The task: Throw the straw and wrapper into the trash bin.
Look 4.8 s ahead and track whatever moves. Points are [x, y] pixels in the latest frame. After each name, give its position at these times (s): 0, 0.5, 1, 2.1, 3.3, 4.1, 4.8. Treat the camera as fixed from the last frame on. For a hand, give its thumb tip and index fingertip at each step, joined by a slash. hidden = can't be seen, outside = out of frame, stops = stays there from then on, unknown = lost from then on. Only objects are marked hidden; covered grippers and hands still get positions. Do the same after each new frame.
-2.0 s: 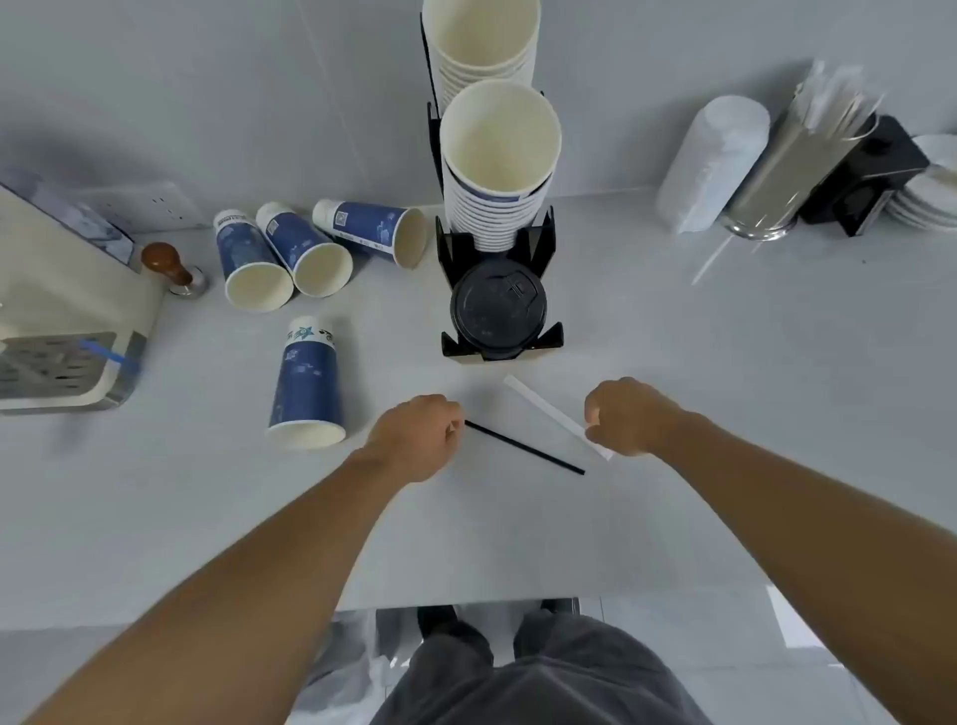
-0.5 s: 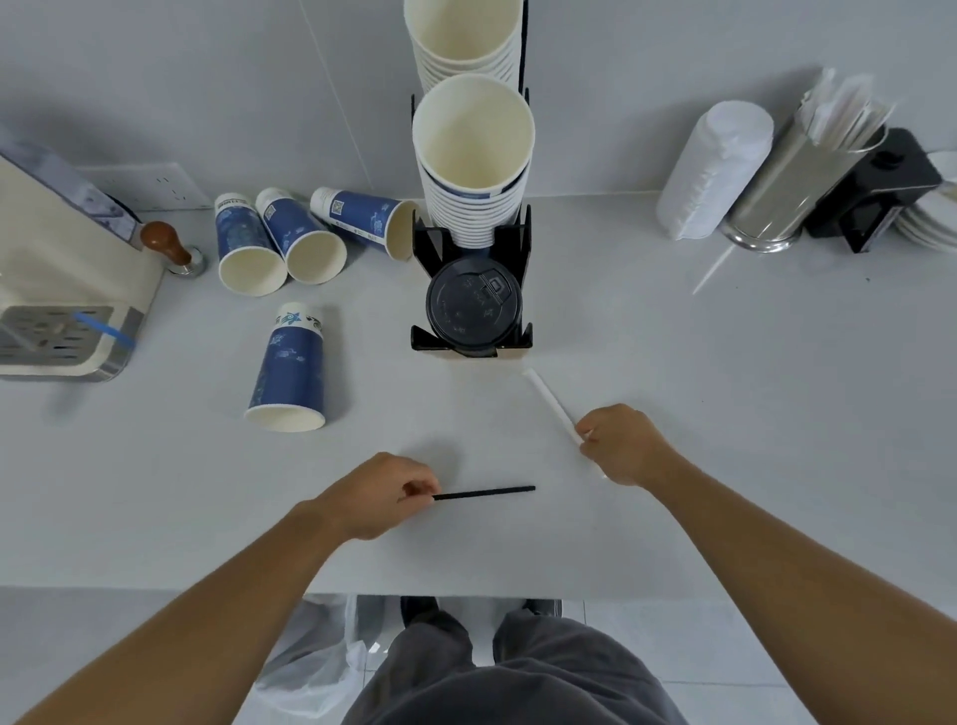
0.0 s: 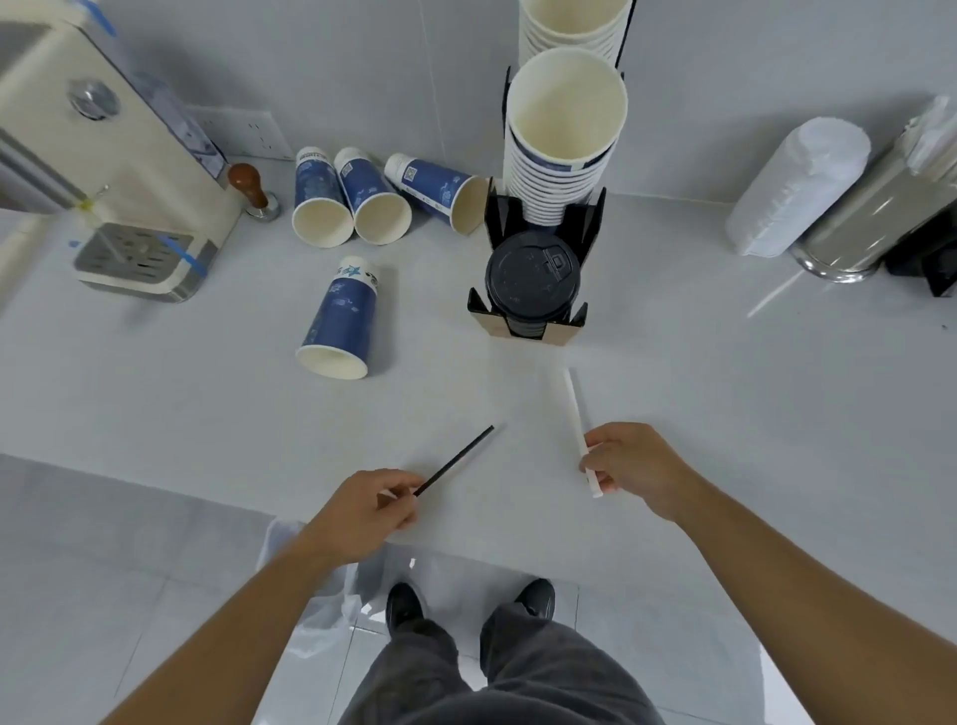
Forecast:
black straw: [443, 471] [274, 558] [100, 705] [238, 679] hidden [249, 612] [249, 612]
white paper straw wrapper: [582, 432] [456, 470] [273, 553] [316, 607] [315, 582] stops
left hand: [410, 499]/[425, 488] [257, 592]/[274, 588] outside/[115, 724] [252, 696]/[254, 689] [302, 636]/[306, 630] [270, 648]/[272, 649] [156, 664]/[171, 663]
right hand: [588, 469]/[580, 451] [448, 515]/[443, 497] [257, 603]/[249, 595] [304, 621]/[300, 611] [336, 604]/[345, 599] [306, 595]/[311, 597] [208, 589]/[210, 594]

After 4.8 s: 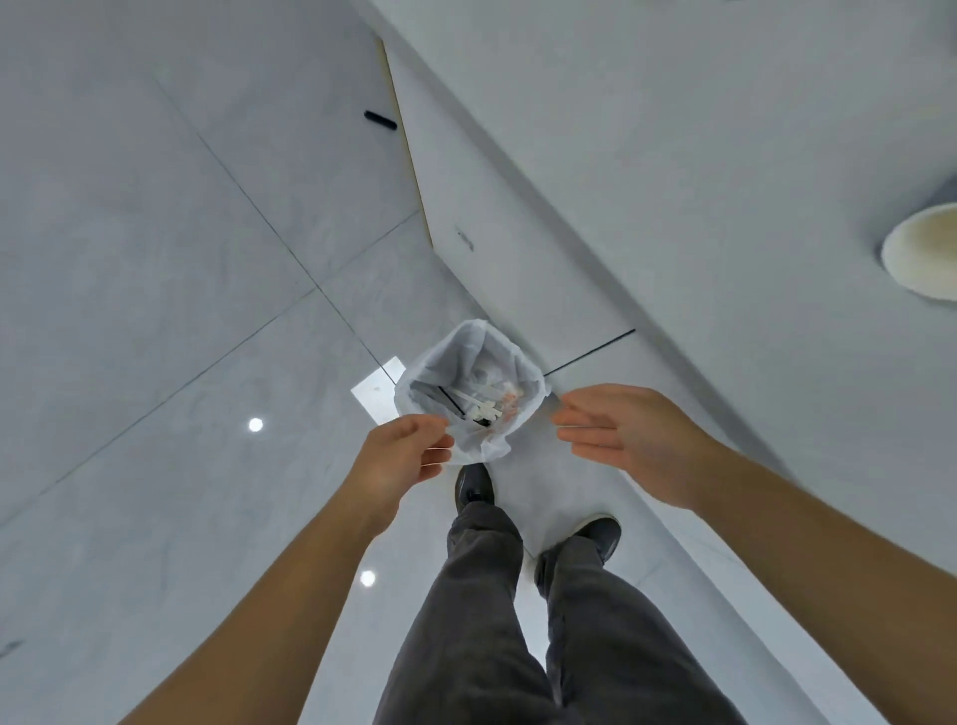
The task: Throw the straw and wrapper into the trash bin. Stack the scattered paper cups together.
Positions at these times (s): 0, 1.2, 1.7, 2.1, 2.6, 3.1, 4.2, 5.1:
blue paper cup: [927, 247] [927, 247] [927, 247] [927, 247] outside outside outside outside
left hand: [441, 418]/[449, 425] outside outside outside outside outside outside outside
right hand: [568, 400]/[561, 404] outside outside outside outside outside outside outside

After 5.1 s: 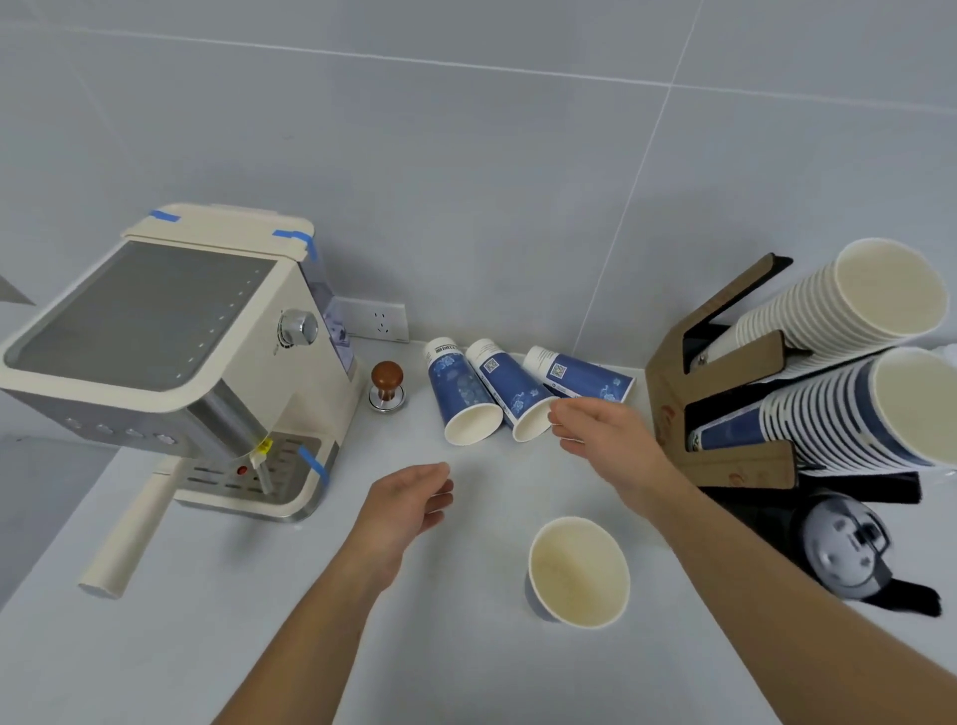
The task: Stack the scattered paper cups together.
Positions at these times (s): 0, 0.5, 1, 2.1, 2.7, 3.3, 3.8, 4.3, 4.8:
blue paper cup: [461, 393] [458, 389] [455, 393] [474, 403] [557, 368] [625, 470] [591, 546] [567, 547] [565, 538]
left hand: [446, 469]/[447, 474] [440, 420]/[443, 421] [440, 413]/[444, 413] [433, 394]/[447, 389] [495, 338]/[523, 358] [575, 423]/[592, 427] [545, 513]/[554, 510] [532, 532]/[528, 501] [530, 531]/[536, 522]
right hand: [556, 413]/[542, 420] [483, 393]/[488, 409] [480, 393]/[470, 394] [504, 377]/[486, 376] [628, 344]/[604, 308] [731, 437]/[686, 410] [652, 541]/[640, 528] [619, 561]/[615, 541] [612, 546]/[601, 528]

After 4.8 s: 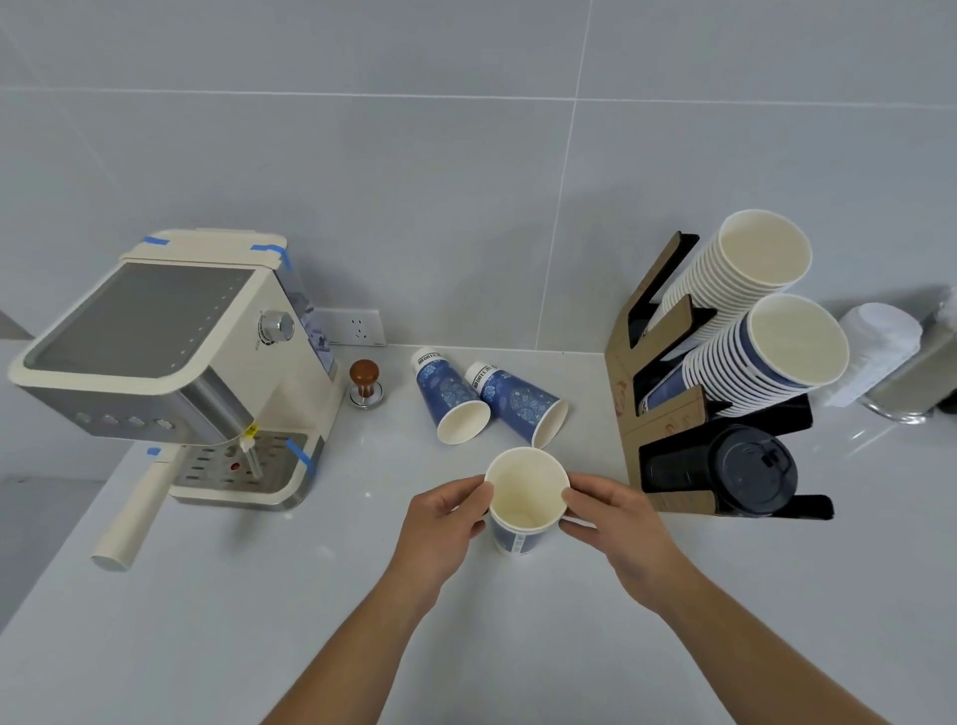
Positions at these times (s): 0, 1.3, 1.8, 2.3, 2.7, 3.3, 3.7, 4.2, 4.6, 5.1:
blue paper cup: [525, 495] [524, 515] stops
blue paper cup: [519, 402] [517, 393] [529, 378] [527, 340] [519, 288] [529, 370] [529, 446] [519, 485] stops
left hand: [490, 485]/[494, 477] [523, 413]/[522, 420] [513, 388]/[522, 372] [489, 346]/[502, 328] [460, 287]/[478, 286] [462, 314]/[480, 344] [472, 383]/[485, 394] [479, 457]/[488, 455] [487, 464]/[492, 469] [477, 458]/[488, 460]
right hand: [561, 492]/[549, 476] [564, 403]/[557, 418] [566, 375]/[550, 367] [564, 326]/[543, 314] [566, 276]/[538, 238] [585, 309]/[551, 286] [578, 387]/[546, 377] [559, 464]/[526, 450] [563, 478]/[542, 474] [565, 464]/[547, 466]

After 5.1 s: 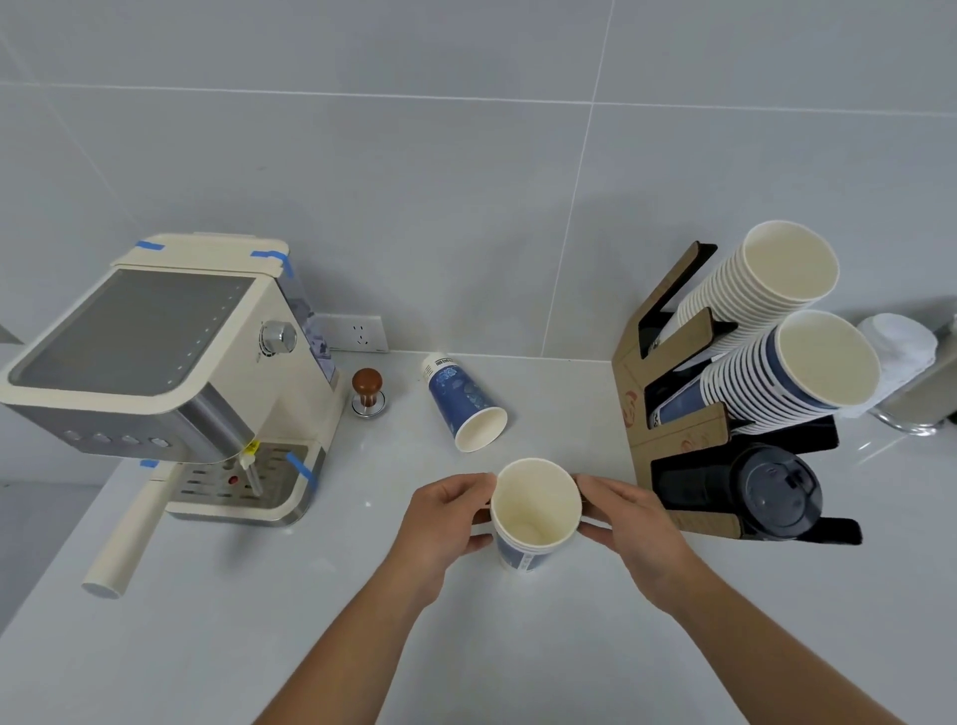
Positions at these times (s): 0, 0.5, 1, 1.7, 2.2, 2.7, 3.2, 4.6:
blue paper cup: [465, 404] [465, 404] [463, 393] [467, 375] [504, 326] [549, 343] [545, 466] [539, 503]
left hand: [488, 476]/[499, 477] [438, 445]/[439, 450] [449, 417]/[455, 424] [446, 386]/[456, 389] [461, 329]/[469, 341] [475, 316]/[500, 342] [487, 437]/[499, 443] [499, 504]/[507, 496]
right hand: [579, 482]/[560, 483] [548, 405]/[542, 411] [507, 397]/[509, 411] [502, 380]/[492, 380] [544, 308]/[535, 321] [625, 285]/[593, 291] [600, 413]/[579, 413] [576, 481]/[557, 466]

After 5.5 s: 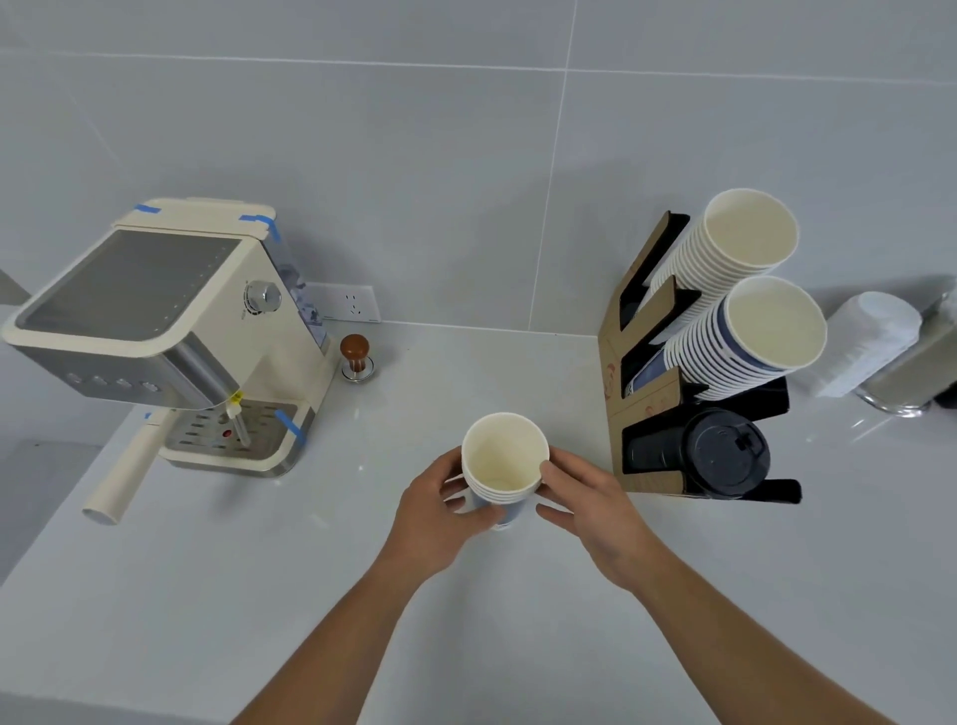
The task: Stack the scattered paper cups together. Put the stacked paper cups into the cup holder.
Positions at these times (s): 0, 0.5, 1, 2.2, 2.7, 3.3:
blue paper cup: [501, 511] [583, 480] [913, 336] [901, 354] hidden hidden
blue paper cup: [502, 499] [579, 445] [933, 261] [909, 342] hidden hidden
blue paper cup: [504, 459] [563, 392] [834, 157] [854, 284] [802, 309] [799, 313]
blue paper cup: [504, 492] [557, 425] [786, 238] [818, 330] hidden hidden
left hand: [509, 515]/[483, 453] [563, 459]/[531, 393] [824, 306]/[719, 175] [853, 358]/[839, 255] [764, 306]/[773, 296] [758, 308]/[749, 300]
right hand: [539, 461]/[524, 446] [616, 379]/[594, 375] outside/[898, 149] [903, 296]/[889, 253] [848, 317]/[841, 280] [845, 320]/[845, 286]

